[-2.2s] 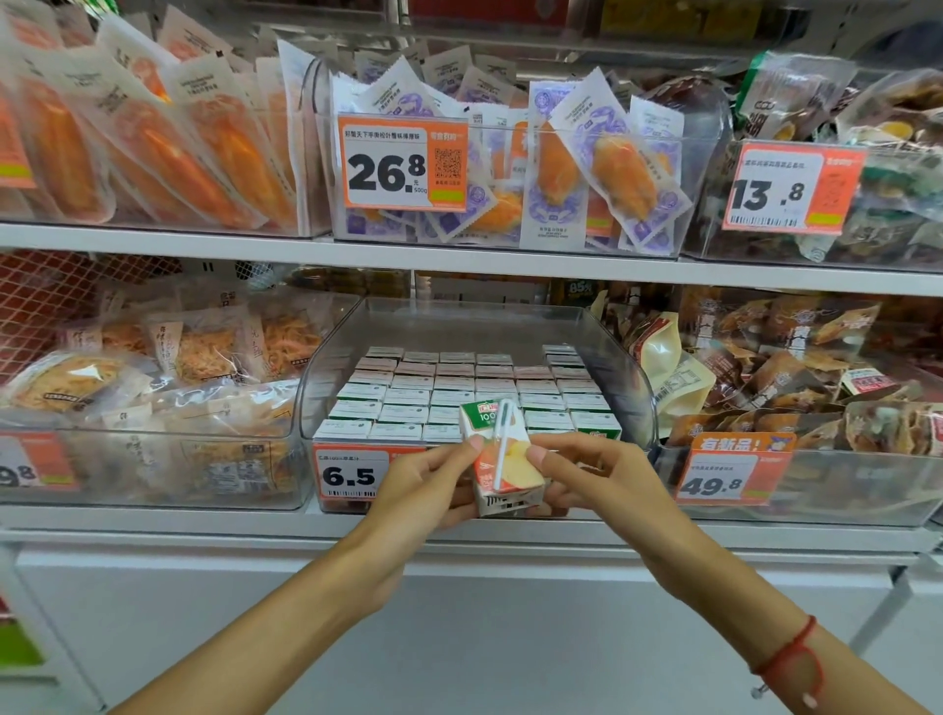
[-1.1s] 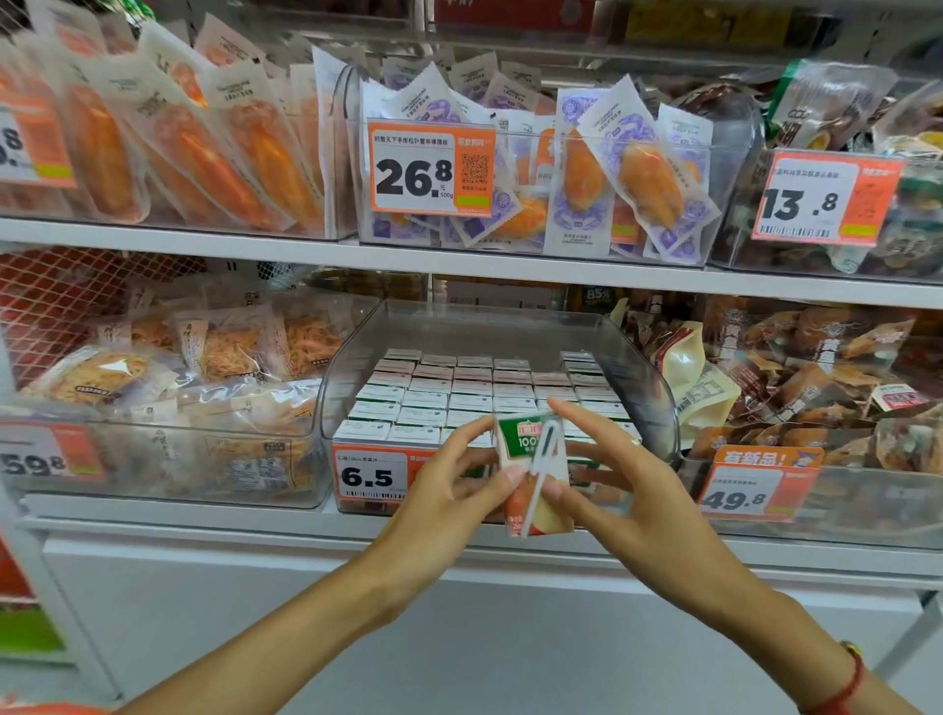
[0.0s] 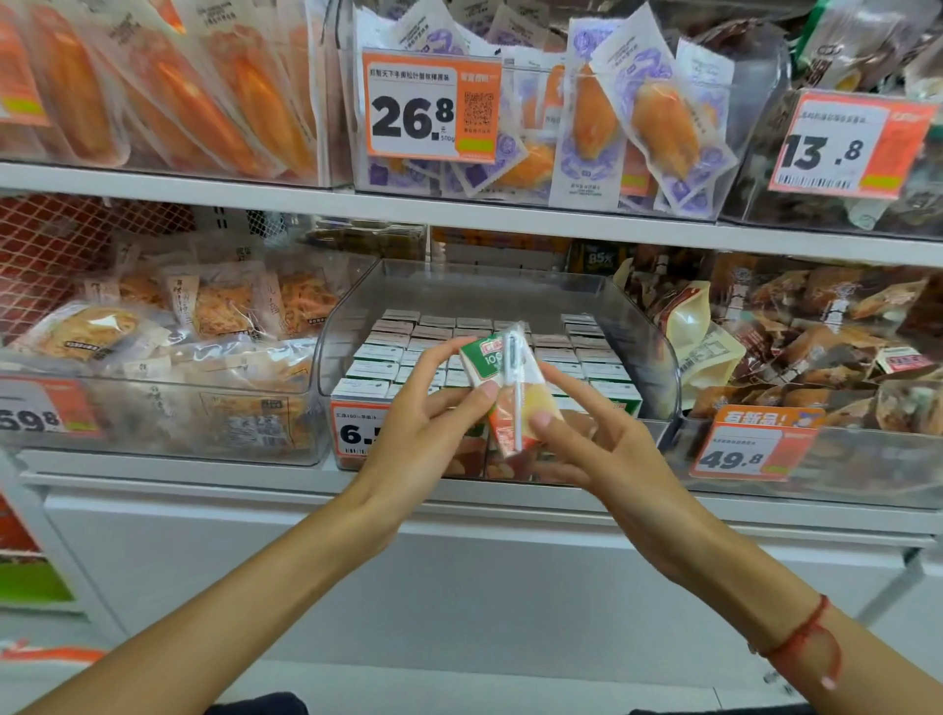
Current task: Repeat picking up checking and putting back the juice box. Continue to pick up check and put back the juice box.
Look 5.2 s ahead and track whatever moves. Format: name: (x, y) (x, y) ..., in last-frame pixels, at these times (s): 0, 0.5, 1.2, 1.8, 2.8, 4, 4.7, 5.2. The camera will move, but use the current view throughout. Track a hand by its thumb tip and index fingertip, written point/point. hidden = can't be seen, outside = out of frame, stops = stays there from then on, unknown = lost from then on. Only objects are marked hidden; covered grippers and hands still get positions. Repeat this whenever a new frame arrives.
orange juice box: (510, 391) (511, 407) (642, 361) (666, 394) (631, 419) stops
orange juice box: (619, 397) (619, 397) hidden hidden (623, 391) (583, 422) (514, 470) (531, 472)
left hand: (496, 380)/(486, 335) (494, 380)/(497, 376) (610, 388)/(618, 316) (646, 404)/(661, 378) (619, 396)/(600, 381) (555, 351)/(571, 388) (496, 441)/(514, 445) (510, 453)/(528, 444)
right hand: (538, 409)/(529, 357) (534, 445)/(519, 397) (662, 400)/(681, 357) (663, 401)/(679, 360) (667, 397)/(678, 354) (609, 379)/(578, 403) (536, 436)/(514, 447) (557, 414)/(533, 439)

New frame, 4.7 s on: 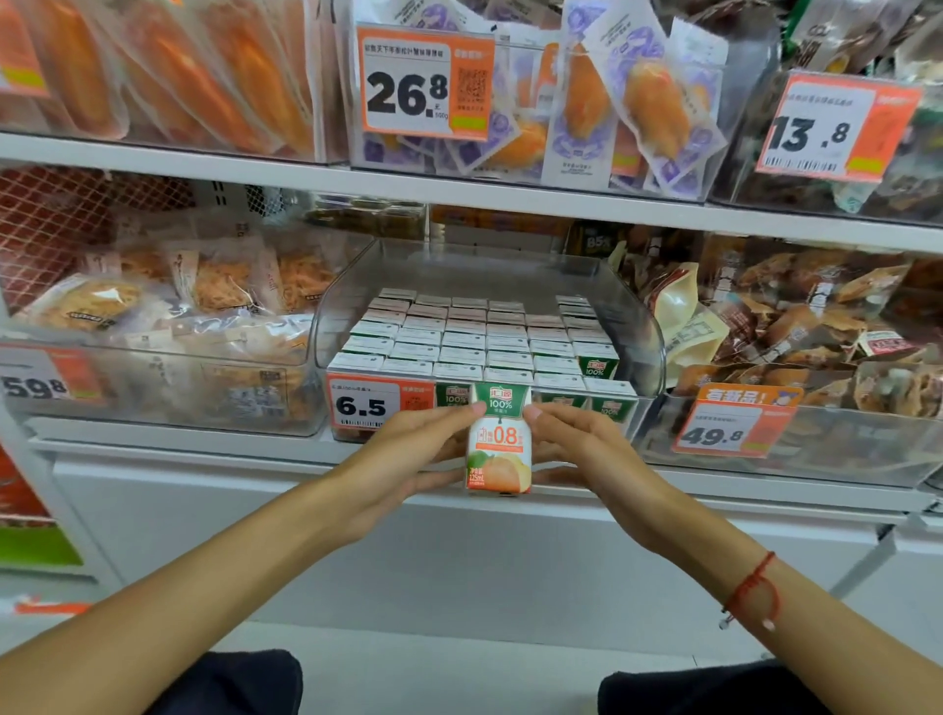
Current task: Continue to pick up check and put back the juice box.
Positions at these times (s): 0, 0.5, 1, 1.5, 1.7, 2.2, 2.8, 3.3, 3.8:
orange juice box: (500, 438) (515, 438) (520, 401) (513, 408) (509, 402) (492, 399) (503, 407) (504, 407) (493, 407)
left hand: (484, 412)/(502, 417) (497, 423)/(515, 416) (497, 441)/(501, 370) (499, 440)/(501, 374) (497, 420)/(483, 353) (484, 394)/(490, 368) (487, 396)/(492, 373) (485, 395)/(502, 374) (515, 405)/(496, 358)
right hand: (523, 409)/(502, 419) (542, 387)/(520, 412) (550, 434)/(539, 364) (545, 438)/(537, 368) (544, 415)/(544, 360) (514, 422)/(513, 375) (512, 431)/(507, 412) (524, 422)/(505, 411) (492, 443)/(509, 381)

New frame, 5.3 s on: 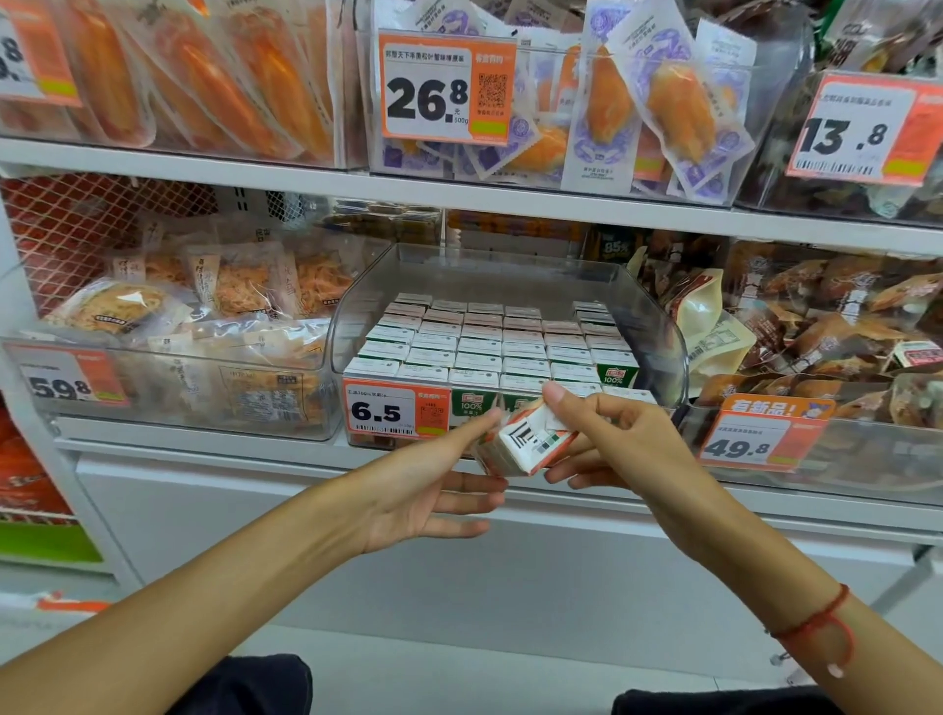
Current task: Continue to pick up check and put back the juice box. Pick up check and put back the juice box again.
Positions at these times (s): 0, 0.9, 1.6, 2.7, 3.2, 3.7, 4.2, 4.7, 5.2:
orange juice box: (526, 439) (525, 381) (627, 337) (624, 378) stops
apple juice box: (616, 367) (616, 367) (616, 367) (616, 367) (614, 359) (568, 354) (504, 441) (505, 415) (500, 414)
left hand: (510, 409)/(520, 450) (495, 348)/(514, 381) (613, 340)/(618, 303) (618, 361)/(613, 348) (622, 362)/(596, 343) (557, 302)/(552, 306) (495, 381)/(494, 376) (487, 397)/(498, 397) (483, 395)/(492, 389)
right hand: (544, 385)/(539, 429) (565, 433)/(539, 382) (667, 390)/(685, 345) (660, 388)/(683, 335) (659, 389)/(681, 338) (664, 369)/(690, 323) (510, 411)/(489, 405) (535, 383)/(505, 401) (516, 421)/(499, 408)

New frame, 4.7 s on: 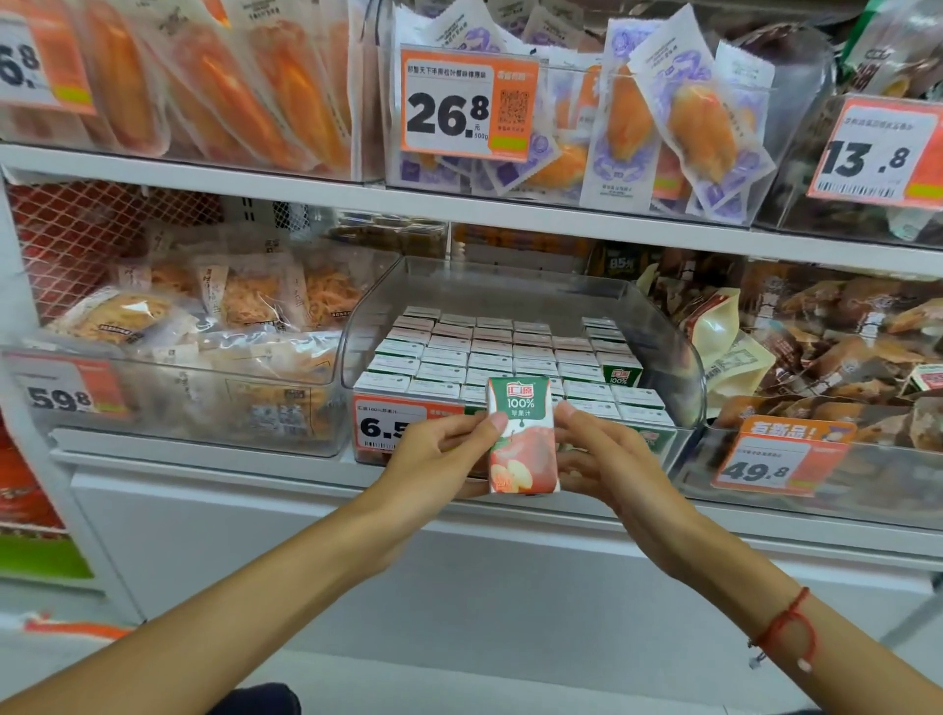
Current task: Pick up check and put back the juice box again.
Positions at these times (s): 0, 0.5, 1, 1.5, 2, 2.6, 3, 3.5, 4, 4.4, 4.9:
apple juice box: (522, 435) (516, 433) (507, 424) (512, 416) (514, 426) (519, 420) (513, 423) (526, 420) (560, 420) (545, 419) (563, 434)
left hand: (504, 416)/(514, 416) (500, 414)/(508, 407) (525, 418)/(517, 406) (517, 397)/(508, 371) (525, 427)/(521, 406) (499, 411)/(508, 382) (526, 400)/(527, 404) (527, 393)/(552, 397) (543, 456)/(567, 360) (536, 402)/(524, 342) (535, 412)/(536, 429)
right hand: (553, 402)/(521, 420) (533, 442)/(514, 427) (495, 476)/(523, 431) (523, 445)/(498, 420) (495, 478)/(528, 429) (537, 440)/(527, 419) (494, 467)/(517, 421) (547, 421)/(520, 410) (586, 443)/(576, 389) (562, 465)/(569, 359) (600, 403)/(561, 439)

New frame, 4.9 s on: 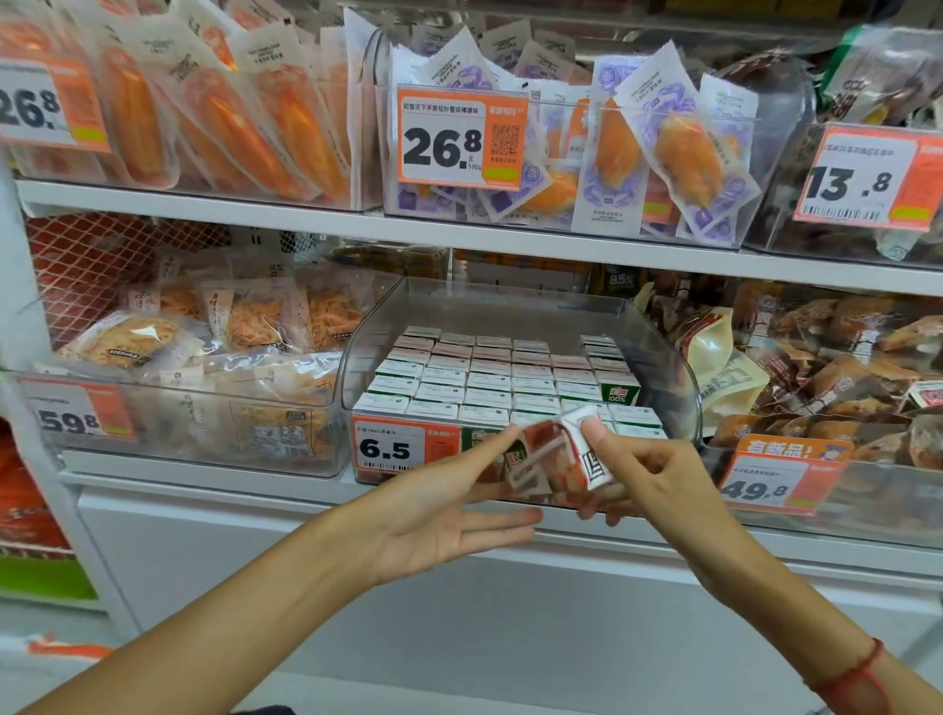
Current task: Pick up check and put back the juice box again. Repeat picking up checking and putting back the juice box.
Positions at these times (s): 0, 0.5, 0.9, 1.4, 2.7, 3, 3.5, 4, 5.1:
apple juice box: (557, 456) (538, 435) (547, 407) (591, 357) (630, 398) stops
apple juice box: (619, 388) (619, 388) (619, 388) (619, 388) (619, 388) (619, 388) (613, 380) (614, 340) (522, 459)
left hand: (528, 435)/(532, 450) (521, 413)/(522, 384) (512, 415)/(526, 411) (568, 338)/(561, 336) (632, 395)/(630, 391) (615, 376)/(619, 371) (617, 384)/(603, 368) (607, 303)/(597, 297) (518, 433)/(511, 414)
right hand: (590, 426)/(555, 461) (566, 418)/(526, 430) (542, 457)/(561, 372) (638, 434)/(664, 367) (673, 429)/(690, 381) (669, 430)/(689, 377) (669, 425)/(687, 378) (670, 426)/(688, 379) (550, 396)/(516, 418)

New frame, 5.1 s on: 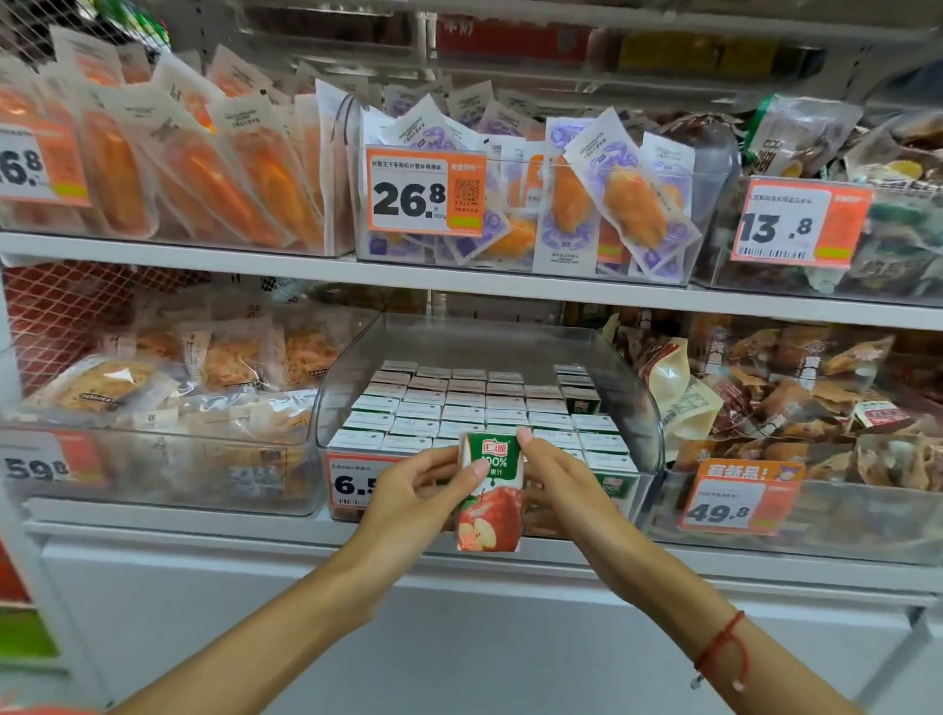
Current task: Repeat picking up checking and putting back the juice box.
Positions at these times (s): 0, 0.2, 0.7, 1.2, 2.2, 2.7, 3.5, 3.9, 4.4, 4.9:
apple juice box: (491, 491) (489, 486) (469, 470) (468, 464) (497, 496) (484, 472) (476, 455) (491, 464) (499, 462) (459, 459)
left hand: (485, 465)/(480, 447) (480, 456)/(478, 444) (451, 445)/(466, 443) (467, 440)/(472, 426) (487, 479)/(499, 452) (466, 457)/(483, 452) (482, 456)/(474, 432) (483, 485)/(490, 414) (496, 491)/(498, 438) (454, 440)/(449, 410)
right hand: (516, 429)/(484, 450) (508, 437)/(483, 450) (477, 505)/(485, 448) (485, 497)/(480, 459) (521, 447)/(507, 449) (474, 495)/(493, 462) (467, 515)/(500, 459) (536, 431)/(511, 435) (539, 434)/(519, 450) (495, 489)/(482, 421)

